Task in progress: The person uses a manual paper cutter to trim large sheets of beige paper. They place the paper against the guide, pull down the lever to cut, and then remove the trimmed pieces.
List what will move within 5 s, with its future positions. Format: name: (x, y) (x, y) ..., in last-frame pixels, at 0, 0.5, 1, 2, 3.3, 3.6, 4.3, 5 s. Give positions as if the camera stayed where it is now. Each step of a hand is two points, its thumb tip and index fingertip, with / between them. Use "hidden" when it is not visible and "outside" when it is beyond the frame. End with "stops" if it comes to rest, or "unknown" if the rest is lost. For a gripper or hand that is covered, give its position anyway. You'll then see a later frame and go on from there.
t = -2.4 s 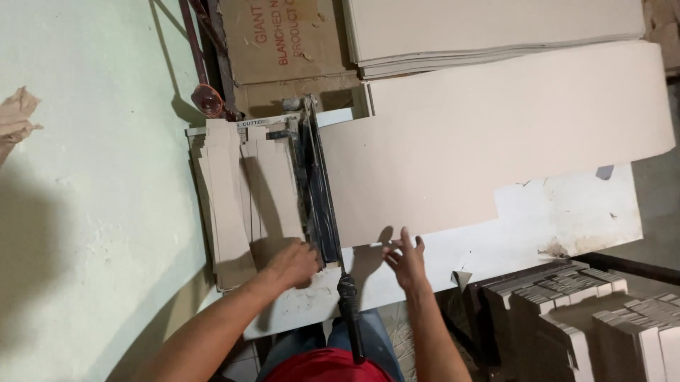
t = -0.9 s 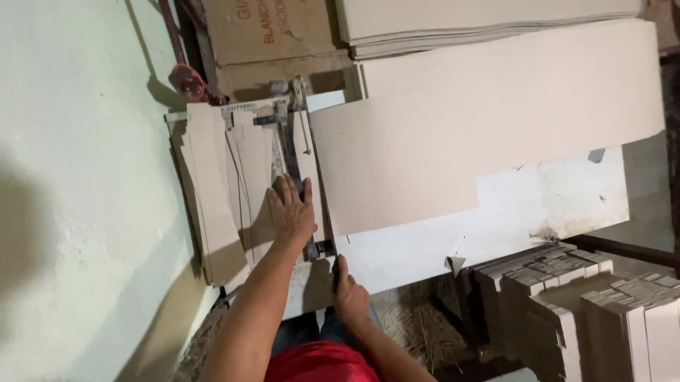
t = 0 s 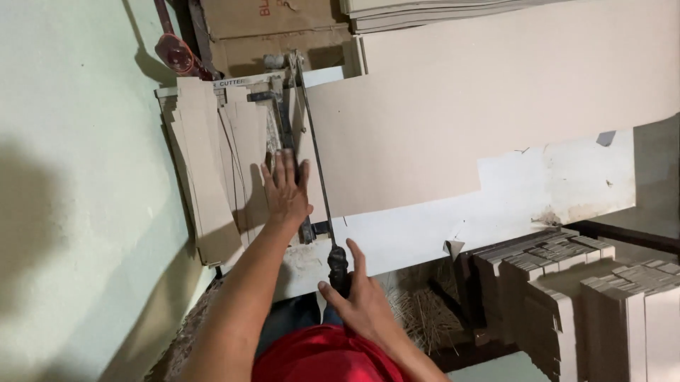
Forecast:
beige paper sheet: (391, 142) (393, 139) (390, 160) (378, 142) (383, 141) (383, 141) (384, 153) (371, 146)
beige paper strip: (308, 154) (290, 166) (287, 209) (249, 170) (249, 170) (249, 170) hidden hidden
beige paper strip: hidden hidden hidden hidden (303, 158) (302, 165) (251, 174) (250, 169)
left hand: (312, 206)/(308, 167) (289, 237)/(285, 242) (292, 278)/(290, 291) (292, 194)/(291, 178) (306, 204)/(306, 158) (310, 202)/(305, 213) (285, 210)/(280, 202) (309, 209)/(297, 162)
right hand: (321, 288)/(346, 244) (402, 202)/(410, 211) (394, 224)/(393, 231) (377, 208)/(375, 204) (325, 279)/(341, 242) (341, 227)/(340, 217) (396, 203)/(396, 215) (344, 231)/(346, 231)

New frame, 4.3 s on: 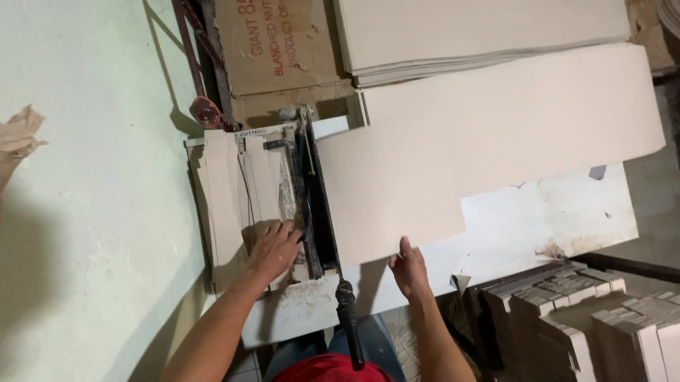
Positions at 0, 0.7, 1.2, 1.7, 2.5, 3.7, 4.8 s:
paper cutter lever with black handle: (336, 250) (336, 250) (333, 232) (337, 250) (337, 250) (337, 250) (334, 236)
beige paper sheet: (390, 191) (377, 185) (377, 185) (381, 180) (368, 186) (375, 184) (362, 190)
beige paper strip: hidden hidden (317, 197) (297, 206) (269, 206) hidden hidden
beige paper strip: hidden hidden hidden hidden hidden (289, 209) (255, 206)
left hand: (299, 243)/(295, 236) (321, 242)/(311, 200) (321, 245)/(314, 199) (317, 273)/(315, 272) (323, 241)/(313, 200) (316, 270)/(315, 270) (320, 242)/(315, 196)
right hand: (403, 237)/(403, 248) (354, 263)/(356, 263) (338, 307)/(347, 272) (387, 240)/(400, 246) (370, 243)/(369, 255) (387, 240)/(397, 244) (326, 311)/(347, 271)

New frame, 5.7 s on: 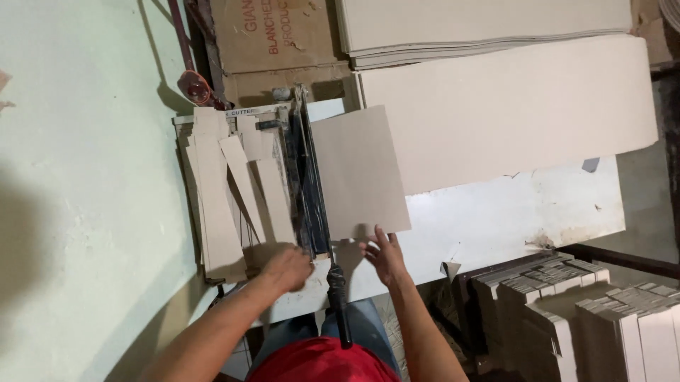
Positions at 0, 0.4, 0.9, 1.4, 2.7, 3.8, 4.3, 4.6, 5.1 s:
paper cutter lever with black handle: (328, 236) (328, 236) (328, 236) (328, 236) (328, 236) (328, 236) (324, 223) (324, 214) (328, 235)
beige paper sheet: (361, 174) (347, 185) (342, 178) (348, 177) (348, 177) (336, 180) (342, 179) stops
beige paper strip: (277, 210) (274, 216) (264, 204) (264, 204) (264, 204) hidden hidden hidden hidden
beige paper strip: hidden hidden hidden hidden (310, 188) (255, 188) stops
left hand: (302, 265)/(300, 270) (285, 211)/(261, 183) (294, 199)/(287, 169) (313, 225)/(304, 182) (311, 220)/(318, 222) (320, 224)/(307, 184) (312, 228)/(306, 181) (314, 225)/(305, 182) (314, 242)/(314, 243)
right hand: (378, 224)/(386, 230) (361, 240)/(360, 249) (357, 233)/(350, 242) (337, 263)/(341, 254) (359, 260)/(366, 241) (374, 226)/(376, 209) (312, 303)/(338, 258) (334, 288)/(341, 254) (359, 242)/(362, 229)

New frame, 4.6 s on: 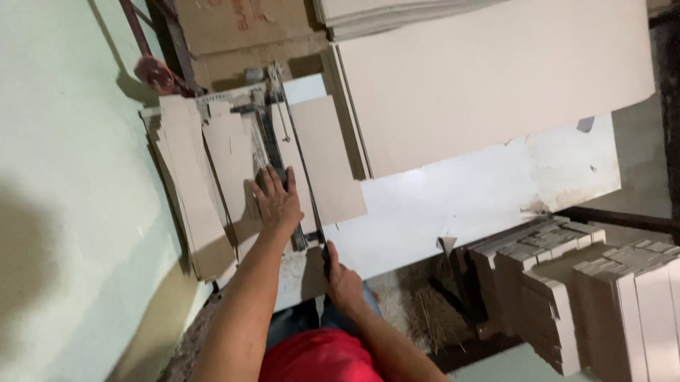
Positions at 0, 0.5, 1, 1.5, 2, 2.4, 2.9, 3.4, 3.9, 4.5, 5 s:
paper cutter lever with black handle: (312, 202) (318, 223) (318, 223) (318, 223) (318, 220) (312, 204) (314, 213) (317, 222) stops
beige paper sheet: (327, 161) (327, 161) (331, 171) (313, 166) (319, 164) (319, 164) (319, 164) (322, 166) (319, 167) (307, 180) (303, 166)
beige paper strip: (294, 167) (294, 175) (238, 181) (235, 179) (235, 179) (235, 179) (235, 179) (235, 179) hidden hidden hidden
beige paper strip: hidden hidden hidden hidden hidden (294, 168) (294, 168) (294, 190) (240, 184) (239, 180) (236, 173)
left hand: (302, 214)/(289, 170) (303, 231)/(304, 232) (266, 236)/(266, 233) (304, 213)/(289, 179) (302, 216)/(289, 173) (306, 217)/(291, 170) (307, 214)/(301, 183) (303, 249)/(298, 252) (274, 250)/(278, 249) (281, 214)/(280, 200) (303, 205)/(286, 172)
right hand: (329, 276)/(332, 241) (349, 228)/(352, 214) (366, 218)/(363, 208) (346, 206)/(347, 196) (323, 260)/(341, 226) (323, 274)/(332, 245) (314, 292)/(330, 249) (338, 207)/(355, 186) (335, 197)/(346, 182) (330, 206)/(330, 200) (327, 192)/(326, 193)

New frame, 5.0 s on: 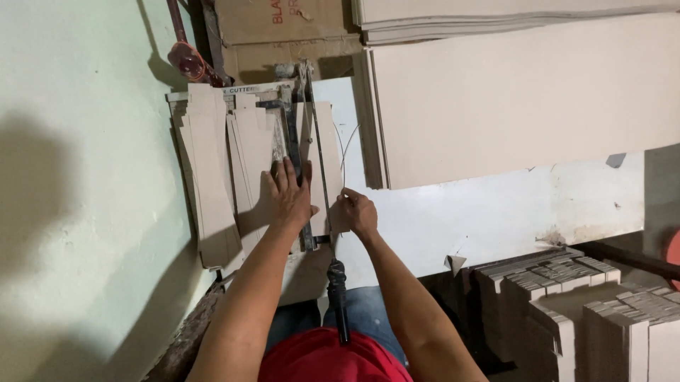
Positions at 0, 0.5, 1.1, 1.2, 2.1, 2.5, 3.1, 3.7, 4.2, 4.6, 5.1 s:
paper cutter lever with black handle: (329, 225) (329, 225) (329, 225) (330, 218) (331, 227) (331, 227) (331, 227) (331, 227) (331, 227) (331, 227) (330, 209)
beige paper strip: hidden hidden hidden hidden (309, 171) (261, 179) (257, 173) stops
left hand: (317, 208)/(304, 172) (316, 209)/(305, 168) (313, 218)/(303, 168) (313, 219)/(304, 171) (327, 219)/(326, 198) (285, 235)/(284, 236) (294, 211)/(292, 212) (313, 200)/(307, 173) (315, 210)/(308, 165) stops
right hand: (342, 197)/(341, 197) (344, 198)/(341, 201) (326, 265)/(348, 229) (314, 292)/(347, 244) (354, 231)/(354, 224) (335, 210)/(353, 203) (330, 208)/(330, 207) (332, 202)/(326, 181) (333, 205)/(328, 180) (327, 284)/(356, 238) (331, 285)/(343, 251)

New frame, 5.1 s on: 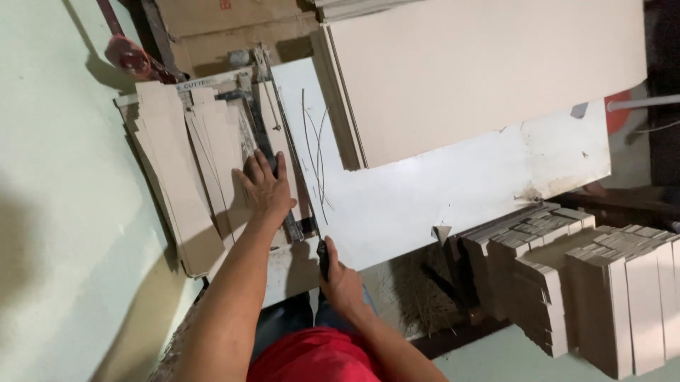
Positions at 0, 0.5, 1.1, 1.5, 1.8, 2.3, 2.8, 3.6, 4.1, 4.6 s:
paper cutter lever with black handle: (309, 196) (311, 209) (310, 221) (314, 222) (315, 223) (311, 214) stops
beige paper sheet: (285, 152) (285, 152) (282, 174) (241, 221) (229, 236) (226, 192) (225, 184) (234, 179) stops
long beige paper sheet: (489, 56) (489, 56) (489, 56) (489, 56) (489, 56) (489, 56) (489, 56) (489, 56) (503, 57) (500, 60)
left hand: (297, 201)/(279, 151) (294, 203)/(279, 153) (312, 226)/(307, 226) (291, 257)/(290, 254) (198, 205)/(193, 198) (242, 190)/(222, 165) (264, 218)/(251, 194) (269, 208)/(260, 184) (382, 142)/(364, 123) (384, 142)/(374, 140)
right hand: (321, 273)/(328, 237) (315, 286)/(334, 241) (322, 304)/(328, 252) (321, 310)/(329, 253) (321, 311)/(330, 254) (351, 298)/(359, 251) (417, 296)/(422, 290) (418, 211)/(423, 205) (444, 136)/(441, 146) (456, 134)/(455, 147)

